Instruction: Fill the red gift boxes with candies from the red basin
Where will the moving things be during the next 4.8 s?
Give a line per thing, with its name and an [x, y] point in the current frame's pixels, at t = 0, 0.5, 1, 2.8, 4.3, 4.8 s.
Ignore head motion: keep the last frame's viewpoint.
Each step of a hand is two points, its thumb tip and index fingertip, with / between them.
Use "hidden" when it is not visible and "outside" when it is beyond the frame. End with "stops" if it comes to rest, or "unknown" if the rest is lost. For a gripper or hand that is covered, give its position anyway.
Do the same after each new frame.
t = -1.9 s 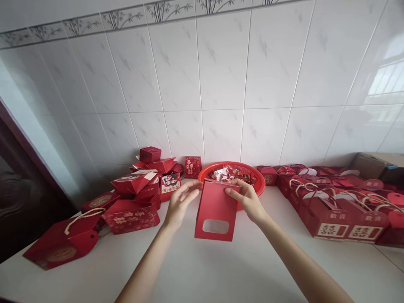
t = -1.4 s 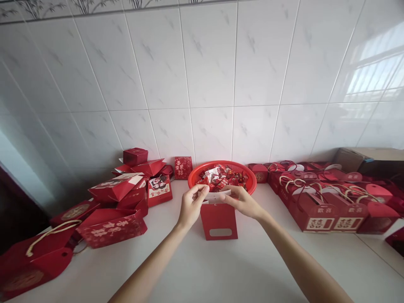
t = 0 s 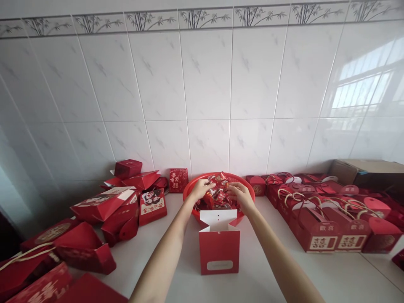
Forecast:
handful of wrapped candies: hidden [231, 185] [237, 186] [240, 187] stops
left hand: [219, 185]/[208, 189] [222, 185]/[218, 191] [205, 176]/[207, 182] [222, 213]/[221, 207] [211, 210]/[219, 205] [211, 187]/[214, 181]
right hand: [225, 184]/[228, 186] [229, 182]/[229, 183] [234, 181]/[235, 183] [241, 178]/[242, 179] stops

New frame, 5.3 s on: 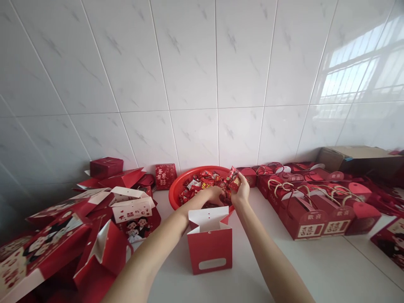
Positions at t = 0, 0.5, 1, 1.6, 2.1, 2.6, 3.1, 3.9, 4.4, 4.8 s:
handful of wrapped candies: [233, 181] [232, 181] [233, 182] [233, 181] [232, 181] [236, 180] [232, 174] [236, 186] [214, 199] [211, 205]
left hand: [222, 207]/[224, 204] [217, 182]/[214, 185] [220, 209]/[223, 209] [217, 184]/[218, 179] [214, 179]/[215, 177] [228, 201]/[228, 201] [216, 172]/[217, 170] [217, 221]/[217, 222] [216, 226]/[217, 207] [217, 228]/[216, 209]
right hand: [237, 172]/[237, 174] [237, 172]/[237, 173] [237, 172]/[237, 174] [237, 173]/[236, 173] [234, 173]/[234, 173] [242, 174]/[242, 175] [234, 165]/[236, 168] [228, 175]/[232, 179] [211, 194]/[217, 190] [206, 202]/[211, 206]

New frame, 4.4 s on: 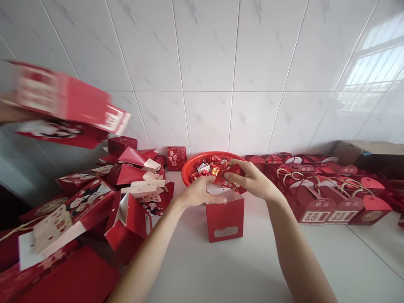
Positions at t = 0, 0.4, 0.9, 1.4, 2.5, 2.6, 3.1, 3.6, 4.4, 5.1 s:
red gift box with window: [225, 217] [225, 219] [225, 218] [226, 215] [227, 217] [227, 217] [227, 218] [229, 217] [230, 204] [231, 201]
handful of wrapped candies: [230, 177] [225, 183] [225, 186] [232, 185] [228, 231] [228, 231] [228, 231] [228, 231] [232, 219] [229, 215]
left hand: [228, 202]/[228, 187] [229, 203]/[227, 188] [229, 203]/[225, 192] [226, 192]/[226, 192] [226, 201]/[228, 190] [226, 199]/[227, 188] [226, 204]/[229, 191] [225, 199]/[230, 190] [214, 173]/[208, 149] [212, 174]/[214, 168]
right hand: [227, 172]/[232, 169] [220, 180]/[224, 184] [221, 188]/[225, 190] [232, 190]/[235, 192] [216, 190]/[225, 192] [220, 183]/[226, 187] [224, 196]/[221, 195] [224, 190]/[221, 192] [231, 171]/[226, 167] [241, 154]/[233, 168]

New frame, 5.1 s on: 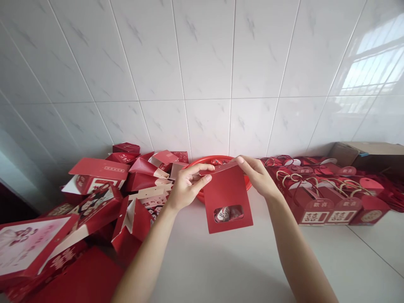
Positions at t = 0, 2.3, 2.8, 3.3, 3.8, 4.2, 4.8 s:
red gift box with window: [227, 198] hidden hidden [379, 197] stops
red gift box with window: [131, 230] [131, 230] [131, 230] [131, 230] [178, 221] [208, 216] [219, 216]
left hand: [212, 176]/[214, 171] [236, 231]/[246, 222] [250, 262]/[267, 256] [229, 302]/[258, 285] [177, 224]/[193, 217] [208, 183]/[211, 179] [219, 189]/[205, 200]

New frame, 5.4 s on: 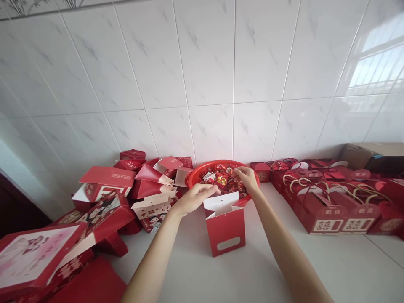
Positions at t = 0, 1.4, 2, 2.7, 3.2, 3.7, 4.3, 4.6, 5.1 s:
red ribbon: hidden hidden [227, 176] [246, 159] hidden hidden hidden hidden hidden
handful of candy packets: hidden hidden hidden hidden hidden hidden [221, 176] [229, 172] [231, 173]
left hand: [219, 186]/[220, 198] [222, 178]/[224, 177] [223, 180]/[225, 170] [225, 196]/[226, 192] [224, 194]/[226, 193] [221, 183]/[222, 184] [218, 166]/[224, 163] [219, 174]/[222, 180] [226, 203]/[225, 199]
right hand: [232, 168]/[233, 173] [231, 173]/[231, 173] [228, 177]/[231, 177] [251, 155]/[255, 157] unknown

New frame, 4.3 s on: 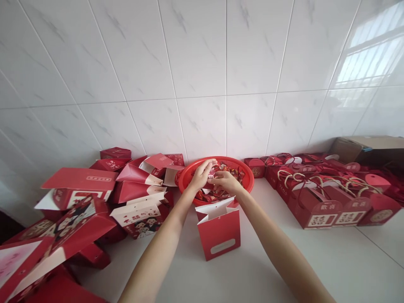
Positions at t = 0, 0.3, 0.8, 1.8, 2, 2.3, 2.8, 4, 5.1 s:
handful of candy packets: [215, 174] [223, 170] [225, 170] [227, 174] [223, 175] [221, 174] [224, 178] [224, 176] [244, 166]
left hand: [211, 163]/[217, 160] [213, 171]/[215, 178] [220, 203]/[219, 198] [219, 191]/[221, 184] [218, 182]/[219, 171] [221, 180]/[220, 169] [219, 174]/[217, 171] [219, 173]/[214, 171] [229, 172]/[235, 172]
right hand: [206, 180]/[212, 179] [217, 168]/[222, 170] [223, 172]/[227, 166] [225, 172]/[226, 172] [224, 170]/[226, 171] [220, 172]/[222, 173] [224, 174]/[226, 172] [224, 169]/[230, 173] [241, 162]/[246, 163]

